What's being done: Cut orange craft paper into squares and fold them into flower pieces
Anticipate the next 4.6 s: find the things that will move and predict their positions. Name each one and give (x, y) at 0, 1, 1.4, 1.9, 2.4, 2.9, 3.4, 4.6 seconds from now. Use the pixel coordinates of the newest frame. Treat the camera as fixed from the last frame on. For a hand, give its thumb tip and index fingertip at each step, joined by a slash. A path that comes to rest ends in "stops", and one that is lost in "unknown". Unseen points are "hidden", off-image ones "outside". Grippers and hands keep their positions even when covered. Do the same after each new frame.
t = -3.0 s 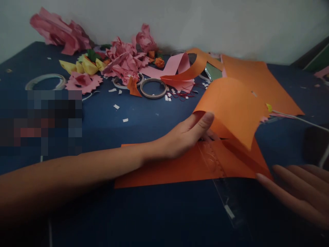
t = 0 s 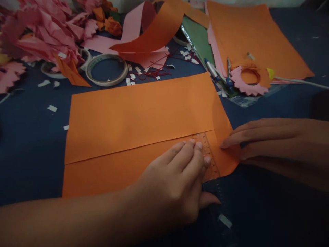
large orange paper sheet: (147, 120) (145, 110) (153, 106) stops
clear plastic ruler: (211, 182) (209, 185) (170, 212) (133, 234) (135, 226) (123, 233) (119, 223) (141, 206)
orange paper strip: hidden (141, 163) (144, 177) (141, 189) (148, 175) (138, 182) (140, 177) (130, 177)
left hand: (223, 199)/(208, 160) (221, 207)/(206, 164) (165, 207)/(176, 177) (129, 220)/(147, 190) (131, 214)/(148, 189) (125, 221)/(138, 185) (126, 231)/(133, 183) (147, 233)/(150, 174)
right hand: (249, 155)/(230, 157) (227, 101)/(214, 92) (231, 126)/(226, 115) (256, 194)/(246, 183) (261, 195)/(243, 186) (196, 184)/(178, 174) (215, 179)/(194, 179) (202, 182)/(176, 169)

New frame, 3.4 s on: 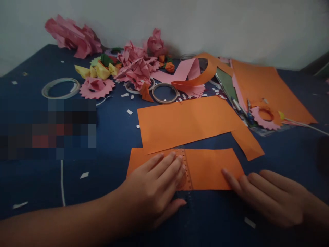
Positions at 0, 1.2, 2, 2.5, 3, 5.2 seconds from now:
clear plastic ruler: (185, 190) (194, 186) (195, 186) (195, 187) (195, 189) (155, 196)
orange paper strip: (186, 169) (179, 167) (182, 167) (181, 168) (159, 168) (160, 171)
left hand: (186, 199)/(187, 169) (196, 207)/(197, 166) (198, 210)/(197, 168) (197, 207)/(196, 167) (200, 208)/(195, 167) (153, 202)/(162, 173)
right hand: (246, 179)/(227, 178) (238, 177)/(214, 168) (235, 172)/(217, 165) (229, 167)/(219, 167) (207, 124)/(198, 125) unknown

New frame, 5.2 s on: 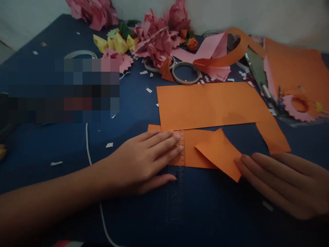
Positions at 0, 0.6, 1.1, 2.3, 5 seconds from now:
clear plastic ruler: (176, 169) (175, 169) (181, 172) (188, 171) (189, 172)
orange paper strip: (181, 148) (182, 148) (191, 150) (197, 150) (191, 150)
orange paper square: hidden (212, 147) (225, 148) (226, 146) hidden
left hand: (174, 174)/(183, 150) (173, 175)/(182, 151) (183, 182)/(189, 157) (191, 183)/(193, 156) (192, 187)/(193, 156)

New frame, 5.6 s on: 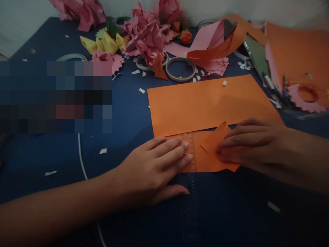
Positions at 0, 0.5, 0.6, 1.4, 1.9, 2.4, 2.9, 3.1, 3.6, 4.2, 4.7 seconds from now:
clear plastic ruler: (188, 174) (188, 174) (188, 175) (164, 165) (148, 160) stops
orange paper strip: (191, 153) (191, 153) (191, 153) hidden hidden (175, 194) (174, 167) (178, 165) (179, 161) (180, 165) (182, 168)
orange paper square: (222, 145) (221, 142) (220, 140) (199, 159) (186, 152) (179, 159) (176, 158) (180, 156) (181, 149) (181, 146) (182, 153)
orange paper square: hidden hidden hidden (173, 160) (171, 159) (175, 168) (174, 162) (179, 161) (179, 155) (180, 154) (182, 160)
right hand: (237, 155)/(220, 162) (232, 151)/(219, 157) (228, 148)/(216, 154) (220, 183)/(195, 174) (207, 166)/(187, 154) (205, 180)/(182, 171) (191, 194)/(175, 149) (191, 168)/(178, 143) (192, 178)/(183, 153) (200, 156)/(192, 152) (200, 168)/(191, 156)

